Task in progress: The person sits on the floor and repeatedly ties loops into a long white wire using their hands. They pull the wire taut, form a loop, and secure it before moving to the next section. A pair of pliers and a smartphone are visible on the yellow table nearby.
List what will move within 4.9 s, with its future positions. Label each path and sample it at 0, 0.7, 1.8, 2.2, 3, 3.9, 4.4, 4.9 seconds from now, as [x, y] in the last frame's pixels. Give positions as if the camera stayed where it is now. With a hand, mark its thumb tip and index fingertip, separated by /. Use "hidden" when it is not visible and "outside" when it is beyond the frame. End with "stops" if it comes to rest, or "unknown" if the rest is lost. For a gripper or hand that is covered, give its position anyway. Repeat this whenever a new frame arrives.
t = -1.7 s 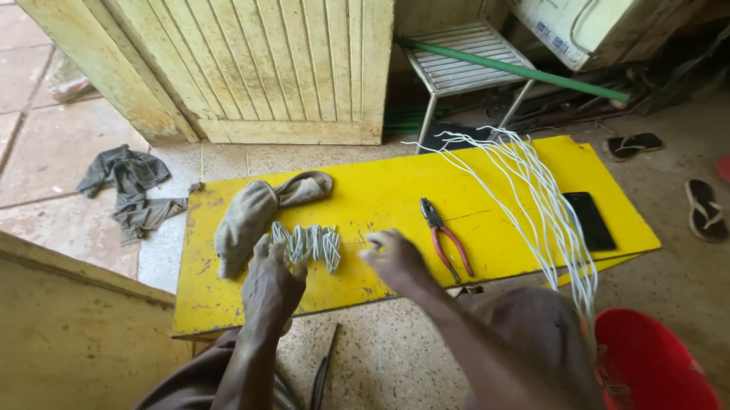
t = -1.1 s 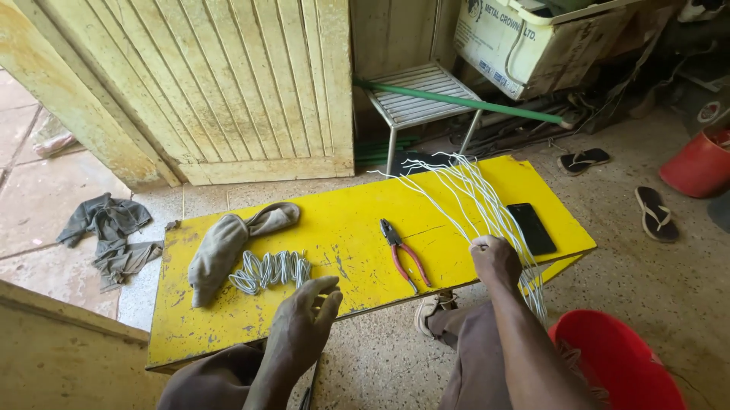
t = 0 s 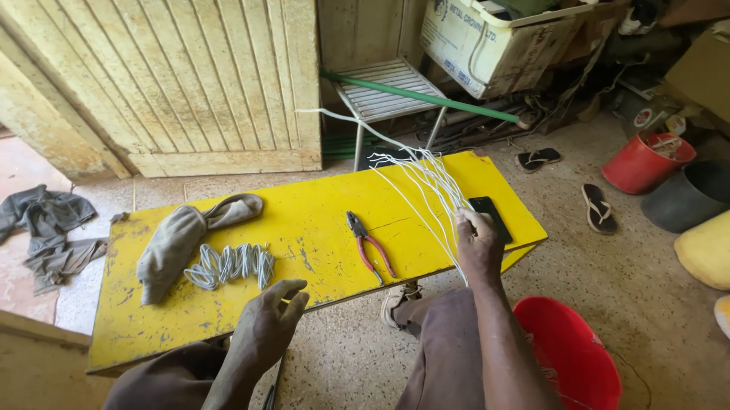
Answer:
white wire: [460, 214] [483, 255] [350, 308] [342, 308] [334, 316] [342, 333] [351, 326] [348, 329]
left hand: [308, 294]/[306, 283] [256, 283]/[257, 273] [254, 318]/[262, 319] [251, 310]/[259, 305] [218, 299]/[267, 279] [295, 355]/[286, 316] [307, 337]/[291, 334] [299, 351]/[302, 373]
right hand: [460, 218]/[457, 210] [492, 261]/[485, 247] [361, 312]/[365, 310] [358, 314]/[345, 301] [352, 326]/[337, 305] [352, 338]/[342, 321] [365, 328]/[359, 328] [350, 324]/[367, 342]

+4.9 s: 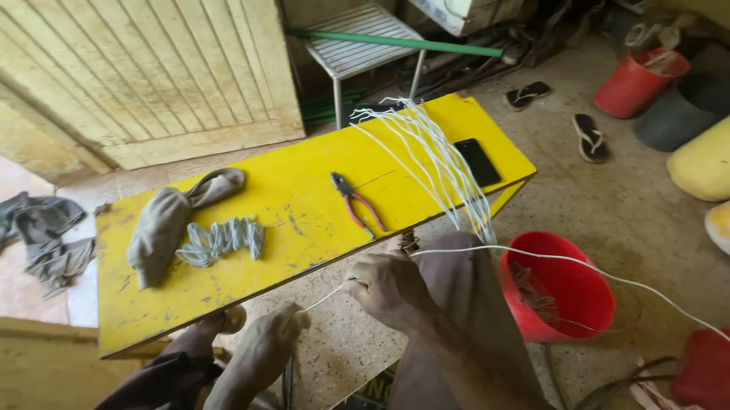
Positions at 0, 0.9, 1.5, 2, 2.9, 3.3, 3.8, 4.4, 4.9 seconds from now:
white wire: [344, 286] [299, 298] [274, 327] [321, 293] [301, 289] [300, 287] [298, 299] [329, 304] [329, 300]
left hand: [302, 313]/[308, 333] [226, 288]/[274, 294] [171, 293]/[225, 311] [251, 298]/[263, 310] [252, 294]/[277, 295] [257, 282]/[282, 286] [246, 274]/[277, 276] [319, 330]/[317, 329] [326, 317]/[324, 313]
right hand: [346, 282]/[365, 296] [307, 303]/[307, 305] [287, 331]/[300, 350] [336, 289]/[370, 297] [318, 285]/[342, 302] [315, 283]/[345, 298] [313, 311]/[320, 311] [346, 302]/[368, 319] [342, 298]/[358, 299]

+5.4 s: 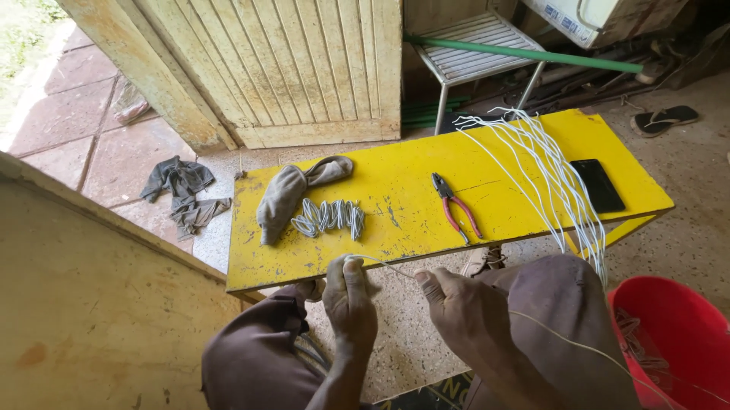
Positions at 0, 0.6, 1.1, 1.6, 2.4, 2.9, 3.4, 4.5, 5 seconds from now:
white wire: [376, 261] [375, 278] [374, 286] [386, 282] [408, 273] [346, 279] [343, 292] [404, 284] [379, 272]
left hand: [350, 264]/[367, 268] [344, 254]/[376, 250] [342, 255]/[375, 272] [361, 253]/[364, 247] [396, 279]/[356, 288] [306, 259]/[325, 259] [320, 260]/[322, 253] [405, 293]/[399, 304] [374, 274]/[385, 281]
right hand: [421, 277]/[428, 286] [398, 305]/[418, 328] [398, 310]/[420, 335] [436, 300]/[436, 300] [449, 283]/[454, 288] [397, 298]/[406, 306] [374, 321]/[383, 331] [446, 277]/[457, 275] [433, 291]/[425, 269]

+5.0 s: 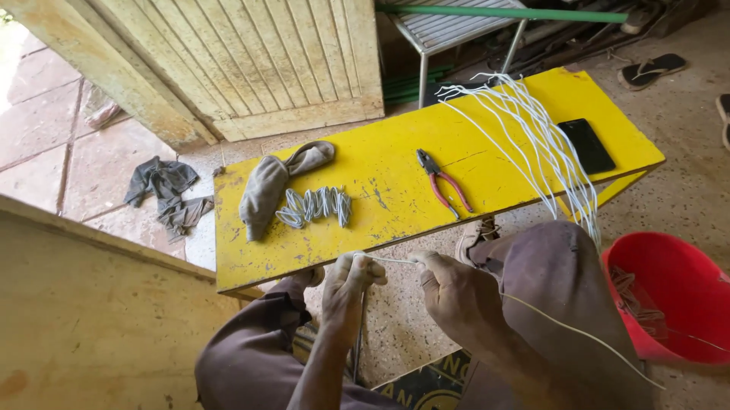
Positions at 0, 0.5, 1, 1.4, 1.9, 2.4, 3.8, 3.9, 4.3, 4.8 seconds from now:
white wire: [367, 259] [354, 279] [334, 271] [380, 273] [362, 259] [319, 280] [369, 271] [362, 262] [315, 263] [310, 283]
left hand: [362, 261]/[375, 267] [322, 258]/[347, 256] [301, 253]/[327, 248] [357, 296]/[382, 258] [360, 265]/[359, 278] [280, 258]/[308, 261] [382, 277]/[368, 292] [367, 264]/[359, 281] [286, 246]/[302, 248] [279, 263]/[311, 265]
right hand: [424, 272]/[414, 251] [374, 311]/[382, 309] [410, 321]/[394, 325] [439, 279]/[450, 291] [419, 261]/[439, 270] [354, 303]/[360, 307] [430, 249]/[442, 259] [421, 247]/[425, 252] [355, 306]/[364, 347] [345, 330]/[374, 353]

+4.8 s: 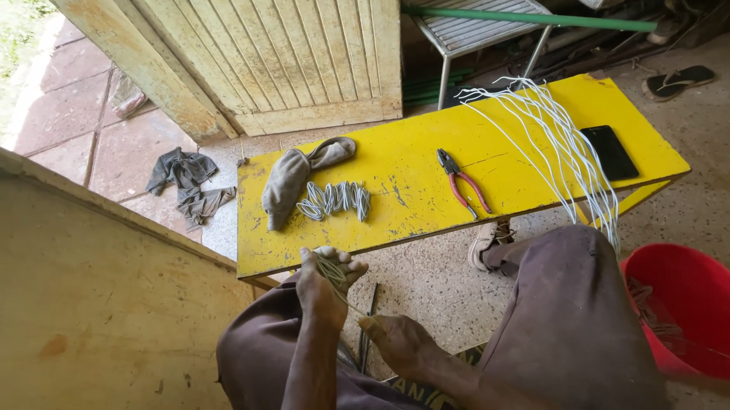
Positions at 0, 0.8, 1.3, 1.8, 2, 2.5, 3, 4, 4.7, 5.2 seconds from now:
white wire: [331, 271] [366, 259] [384, 280] [365, 263] [359, 268] [364, 260] [407, 292] [414, 282] [407, 274] [391, 274]
left hand: [302, 250]/[332, 254] [352, 264]/[360, 244] [400, 286]/[388, 293] [355, 244]/[368, 261] [335, 242]/[357, 249] [341, 250]/[343, 235] [429, 313]/[416, 286] [433, 288]/[417, 301] [419, 271]/[407, 295] [378, 257]/[394, 260]
right hand: [363, 319]/[389, 343] [420, 268]/[437, 279] [443, 247]/[451, 245] [422, 269]/[413, 286] [389, 298]/[386, 338] [409, 263]/[428, 294] [425, 254]/[456, 269] [429, 245]/[443, 252] [434, 246]/[453, 260] [398, 287]/[388, 297]

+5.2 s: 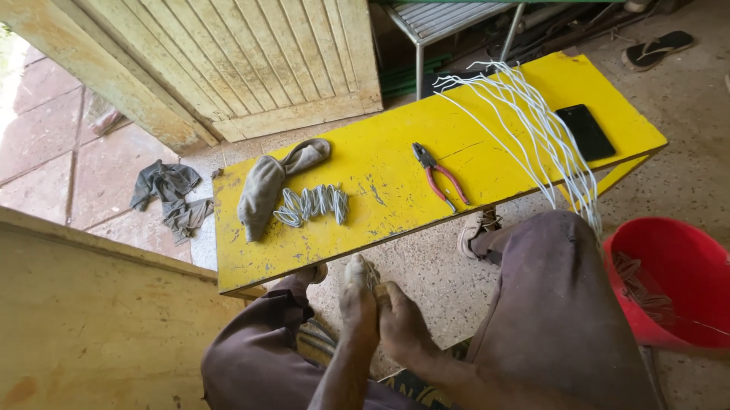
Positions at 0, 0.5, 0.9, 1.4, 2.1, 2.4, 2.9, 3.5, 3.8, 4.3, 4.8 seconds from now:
white wire: [372, 277] [368, 278] [363, 274] [357, 278] [290, 223] [297, 217] stops
left hand: [355, 262]/[374, 263] [345, 252]/[384, 261] [339, 253]/[371, 257] [337, 253]/[364, 264] [308, 227]/[279, 211] [285, 244]/[264, 220] [285, 253]/[281, 236] [292, 247]/[293, 254] [287, 245]/[283, 248] [349, 262]/[349, 261] [369, 251]/[371, 249]
right hand: [378, 290]/[370, 300] [366, 295]/[374, 295] [366, 305]/[363, 264] [368, 295]/[369, 290] [378, 301]/[388, 305] [379, 295]/[386, 295] [377, 295]/[384, 296] [373, 299]/[376, 300] [377, 289]/[383, 293] [521, 160]/[521, 165] [523, 167]/[515, 155]

